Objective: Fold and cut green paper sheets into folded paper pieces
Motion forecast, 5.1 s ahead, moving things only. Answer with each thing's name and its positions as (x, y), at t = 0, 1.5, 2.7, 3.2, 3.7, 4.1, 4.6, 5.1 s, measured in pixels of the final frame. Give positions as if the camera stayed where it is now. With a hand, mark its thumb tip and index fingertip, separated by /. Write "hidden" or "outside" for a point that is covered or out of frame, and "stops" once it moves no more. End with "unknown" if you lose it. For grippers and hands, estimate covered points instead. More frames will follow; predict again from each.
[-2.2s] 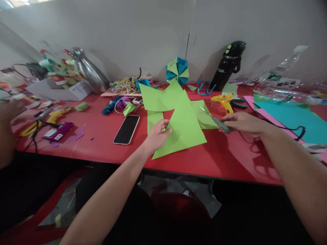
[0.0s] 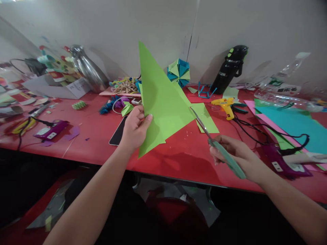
light green paper sheet: (161, 105) (162, 105) (163, 107) (163, 109) (166, 113) stops

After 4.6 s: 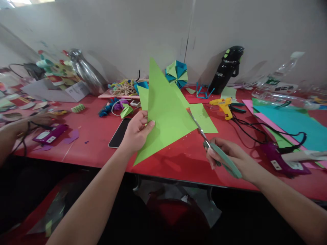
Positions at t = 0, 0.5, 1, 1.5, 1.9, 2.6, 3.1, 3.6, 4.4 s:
light green paper sheet: (165, 115) (166, 116) (172, 121) (172, 124) (171, 124) (171, 124) (174, 131) (175, 133) (173, 142)
left hand: (157, 122)/(155, 116) (157, 122)/(155, 117) (163, 126)/(160, 121) (163, 127)/(160, 121) (163, 127)/(160, 121) (164, 127)/(159, 121) (166, 130)/(162, 123) (172, 133)/(170, 125) (175, 137)/(173, 127)

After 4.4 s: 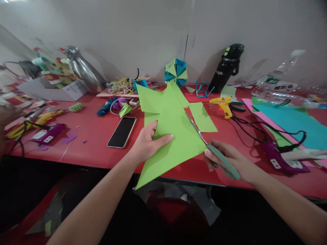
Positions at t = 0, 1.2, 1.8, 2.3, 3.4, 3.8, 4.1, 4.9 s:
light green paper sheet: (173, 142) (173, 142) (172, 143) (173, 145) (178, 151) stops
left hand: (175, 136)/(172, 126) (173, 138)/(171, 125) (173, 137)/(171, 125) (174, 138)/(172, 125) (181, 147)/(179, 136) (180, 148)/(178, 136) stops
right hand: (204, 151)/(209, 156) (203, 153)/(207, 158) (201, 153)/(207, 157) (204, 154)/(206, 157) (201, 152)/(203, 156) (200, 152)/(202, 156) (199, 152)/(201, 156) (197, 153)/(203, 155)

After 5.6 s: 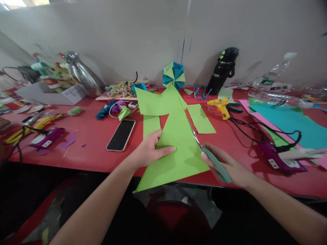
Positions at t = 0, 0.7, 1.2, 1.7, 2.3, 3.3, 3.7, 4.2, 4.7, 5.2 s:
light green paper sheet: (177, 153) (175, 151) (178, 157) (180, 161) (180, 161) (180, 161) (179, 161) (178, 162) (183, 168) (181, 175)
left hand: (178, 149)/(176, 137) (173, 136)/(172, 138) (180, 146)/(180, 142) (183, 149)/(182, 144) (182, 151)/(182, 146) (181, 152)/(181, 148) (181, 152)/(181, 148) (181, 151)/(179, 147) (182, 158)/(181, 156) (182, 157)/(181, 155)
right hand: (199, 155)/(203, 158) (202, 154)/(201, 157) (200, 152)/(203, 157) (199, 154)/(202, 159) (197, 155)/(200, 159) (195, 159)/(200, 161) (193, 159)/(202, 160) (197, 158)/(202, 161) (201, 155)/(201, 157) (198, 157)/(200, 157)

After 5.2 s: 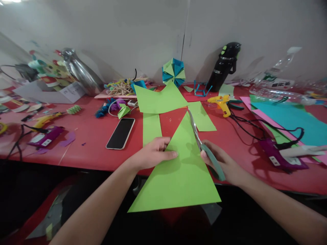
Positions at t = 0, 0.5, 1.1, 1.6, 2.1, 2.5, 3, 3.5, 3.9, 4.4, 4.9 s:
light green paper sheet: (181, 173) (182, 176) (182, 176) (179, 166) (168, 145) (168, 141) (178, 138) (183, 135) (187, 151) (189, 149) (165, 138)
green-handled scissors: (202, 146) (203, 146) (203, 143) (228, 122) (234, 125) (227, 133) (231, 132) stops
left hand: (182, 155)/(181, 153) (184, 159)/(186, 156) (184, 160)/(186, 157) (180, 153)/(177, 151) (170, 134)/(169, 131) (166, 129)/(162, 124) (175, 134)/(160, 119) (173, 141)/(169, 126) (177, 148)/(173, 129) (157, 130)/(160, 126) (164, 128)/(157, 121)
right hand: (198, 155)/(200, 155) (199, 152)/(199, 153) (197, 151)/(205, 153) (220, 123)/(221, 129) (229, 129)/(240, 133) (227, 129)/(229, 124) (197, 136)/(200, 144) (205, 132)/(216, 143) (202, 143)/(198, 135) (212, 140)/(205, 131) (193, 175)/(179, 146)

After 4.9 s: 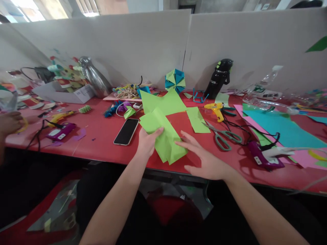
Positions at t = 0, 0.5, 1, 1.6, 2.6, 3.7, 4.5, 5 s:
light green paper sheet: (165, 136) (186, 158) (185, 161) (188, 161) (188, 160) (185, 164) (185, 159) (178, 144)
left hand: (165, 127)/(160, 122) (187, 142)/(185, 146) (181, 140)/(177, 135) (181, 139)/(178, 136) (178, 135)/(178, 133) (177, 136)/(177, 135) (169, 129)/(167, 126) (162, 124)/(160, 122)
right hand: (187, 166)/(176, 142) (188, 142)/(187, 135) (187, 142)/(186, 137) (187, 142)/(188, 139) (194, 137)/(192, 138) (198, 132)/(196, 136) (192, 138)/(192, 139) (188, 143)/(190, 138)

